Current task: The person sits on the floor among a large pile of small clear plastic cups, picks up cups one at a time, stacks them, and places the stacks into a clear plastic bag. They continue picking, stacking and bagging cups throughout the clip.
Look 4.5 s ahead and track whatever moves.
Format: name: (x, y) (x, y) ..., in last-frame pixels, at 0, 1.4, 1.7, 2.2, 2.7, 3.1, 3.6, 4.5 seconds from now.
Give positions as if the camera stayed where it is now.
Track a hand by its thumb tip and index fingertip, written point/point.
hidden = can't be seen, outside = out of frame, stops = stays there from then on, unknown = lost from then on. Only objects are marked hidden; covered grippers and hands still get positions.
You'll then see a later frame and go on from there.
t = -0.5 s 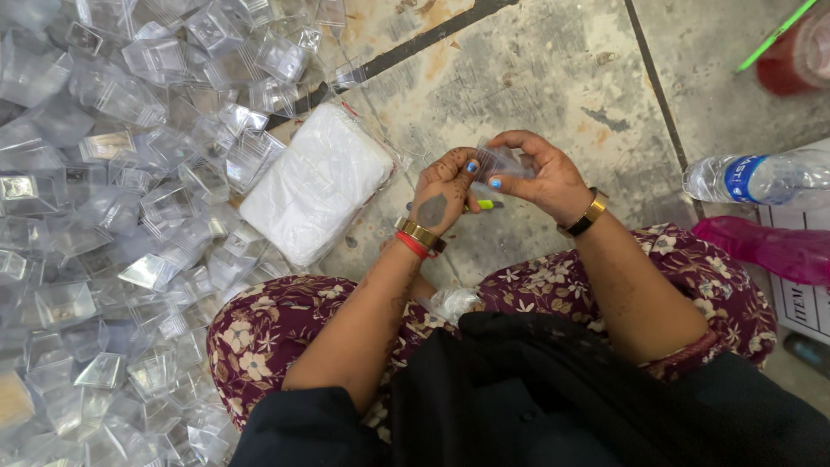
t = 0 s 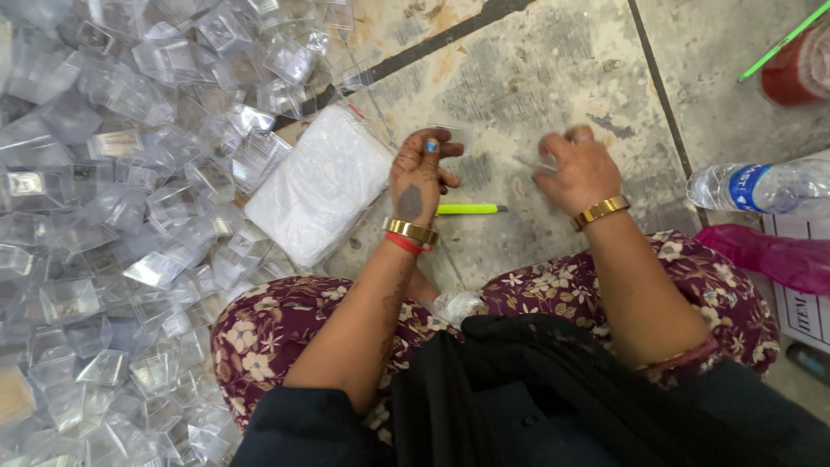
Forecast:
stack of clear plastic cups: (542, 163) (508, 183) (502, 178) (494, 187) (508, 171) (498, 189) (494, 211) (491, 201)
clear plastic cup: hidden (296, 56) (296, 56) (473, 165) hidden hidden hidden hidden
clear plastic cup: hidden (337, 1) (337, 1) (337, 1) (374, 65) (411, 130) (454, 158) hidden
clear plastic cup: hidden hidden hidden (368, 72) (368, 72) (368, 72) (368, 72) (458, 184)
left hand: (434, 139)/(447, 137) (443, 105)/(454, 92) (356, 100)/(358, 83) (452, 163)/(468, 154) (397, 19)/(371, 3) (387, 137)/(407, 136) (438, 157)/(447, 159) (461, 189)/(468, 182)
right hand: (532, 177)/(540, 151) (497, 170)/(503, 116) (500, 168)/(496, 122) (491, 174)/(487, 134) (506, 160)/(509, 118) (504, 161)/(487, 132) (484, 172)/(475, 148) (477, 196)/(465, 157)

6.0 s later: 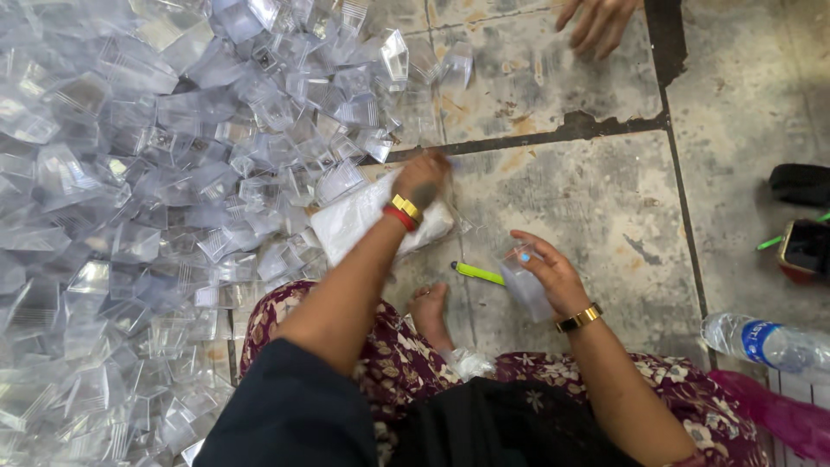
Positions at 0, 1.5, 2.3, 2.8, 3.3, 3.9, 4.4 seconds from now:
stack of clear plastic cups: (528, 285) (522, 271) (556, 256) (572, 256) (562, 269) (554, 277) (554, 275)
left hand: (456, 174)/(448, 169) (442, 180)/(449, 157) (267, 101)/(213, 99) (359, 122)/(343, 92) (362, 126)/(360, 93) (360, 127)/(345, 93) (367, 137)/(348, 114)
right hand: (523, 261)/(514, 239) (516, 250)/(513, 224) (581, 228)/(567, 209) (601, 227)/(578, 224) (599, 237)/(572, 231) (592, 242)/(564, 238) (598, 240)/(563, 240)

